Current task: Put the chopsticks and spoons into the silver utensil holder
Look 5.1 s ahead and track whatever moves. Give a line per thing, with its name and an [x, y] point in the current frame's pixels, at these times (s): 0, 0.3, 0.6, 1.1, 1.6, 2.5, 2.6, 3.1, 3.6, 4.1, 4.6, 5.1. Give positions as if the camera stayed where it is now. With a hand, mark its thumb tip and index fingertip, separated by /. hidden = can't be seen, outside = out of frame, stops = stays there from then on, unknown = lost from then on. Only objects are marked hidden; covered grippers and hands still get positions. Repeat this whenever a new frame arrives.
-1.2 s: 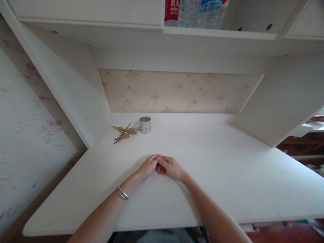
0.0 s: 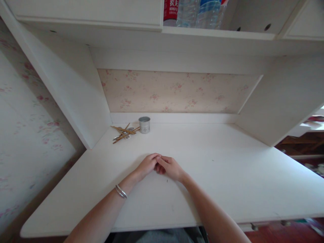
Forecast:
silver utensil holder: [144, 125] [144, 125] [144, 125] [144, 125] [144, 125] [162, 138] [168, 146] [174, 153] stops
wooden chopstick: hidden hidden hidden hidden hidden hidden hidden [144, 161] [143, 162] [145, 156] [184, 124] [175, 136]
large metal spoon: hidden hidden hidden hidden [129, 155] [132, 164] [135, 168] [144, 166] stops
left hand: [160, 158]/[162, 162] [137, 127]/[137, 127] [139, 131]/[134, 127] [141, 145]/[137, 138] [148, 157]/[142, 148] [146, 163]/[150, 159] [150, 167]/[153, 162] [147, 156]/[150, 154] [138, 157]/[138, 162] [140, 157]/[138, 166] [139, 155]/[138, 163] [138, 154]/[138, 159]
right hand: [158, 158]/[157, 168] [155, 162]/[156, 169] [156, 162]/[156, 169] [156, 163]/[155, 168] [148, 137]/[147, 136] [167, 138]/[167, 138] [173, 145]/[172, 145] [181, 160]/[177, 153] [144, 160]/[148, 162] [143, 152]/[147, 154] [182, 126]/[181, 125] [175, 138]/[174, 140]

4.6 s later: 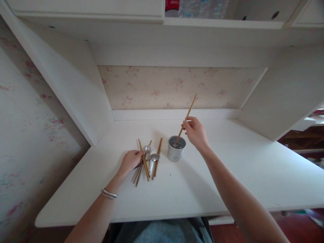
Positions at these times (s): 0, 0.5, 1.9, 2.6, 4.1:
wooden chopstick: [186, 119] [177, 131] [180, 130] stops
wooden chopstick: [144, 160] [144, 160] [174, 126] [179, 130] [179, 130]
left hand: [142, 151]/[141, 158] [142, 149]/[142, 154] [173, 126]/[172, 129] [178, 133]/[175, 134] [177, 144]/[171, 134]
right hand: [184, 121]/[184, 120] [178, 133]/[176, 136] [180, 148]/[182, 138] [176, 152]/[181, 138] [178, 153]/[182, 138]

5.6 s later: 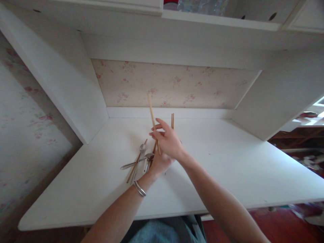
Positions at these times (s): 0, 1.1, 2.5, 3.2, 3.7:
wooden chopstick: [154, 125] [176, 132] hidden hidden hidden
wooden chopstick: [137, 161] [137, 161] [137, 161] [141, 155] [158, 115]
left hand: [178, 155]/[172, 144] [181, 155]/[173, 140] [136, 161]/[134, 165] [146, 151]/[141, 158] [159, 117]/[158, 120]
right hand: [155, 131]/[154, 120] [177, 136]/[173, 137] [170, 156]/[178, 137] [170, 156]/[176, 138] [170, 156]/[174, 140]

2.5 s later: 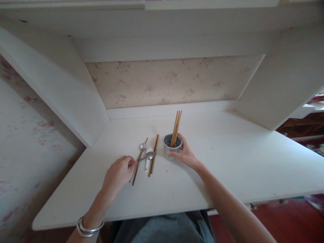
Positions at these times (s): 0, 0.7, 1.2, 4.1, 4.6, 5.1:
silver utensil holder: [172, 146] [172, 147] [172, 146] [180, 148] stops
wooden chopstick: [139, 159] [141, 155] [154, 112] hidden hidden hidden
wooden chopstick: [154, 154] [154, 154] [154, 154] hidden [155, 155] [151, 135]
left hand: [135, 160]/[134, 164] [146, 149]/[142, 157] [155, 115]/[154, 118] [187, 157]/[181, 145] unknown

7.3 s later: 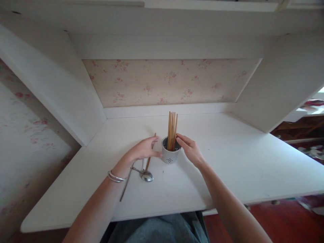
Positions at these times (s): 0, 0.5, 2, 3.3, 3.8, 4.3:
wooden chopstick: [150, 155] [150, 154] [166, 129] [169, 131] [169, 131] hidden
long thin metal spoon: [129, 178] [129, 178] [129, 178] [127, 177] [132, 169] [160, 131]
left hand: [160, 153]/[160, 139] [158, 144]/[154, 144] [167, 125]/[167, 123] [179, 157]/[167, 141] [179, 158]/[171, 142] [178, 159]/[171, 143]
right hand: [178, 138]/[174, 134] [181, 140]/[177, 134] [180, 143]/[178, 135] [125, 171]/[131, 169] [128, 167]/[131, 166] [159, 130]/[157, 133]

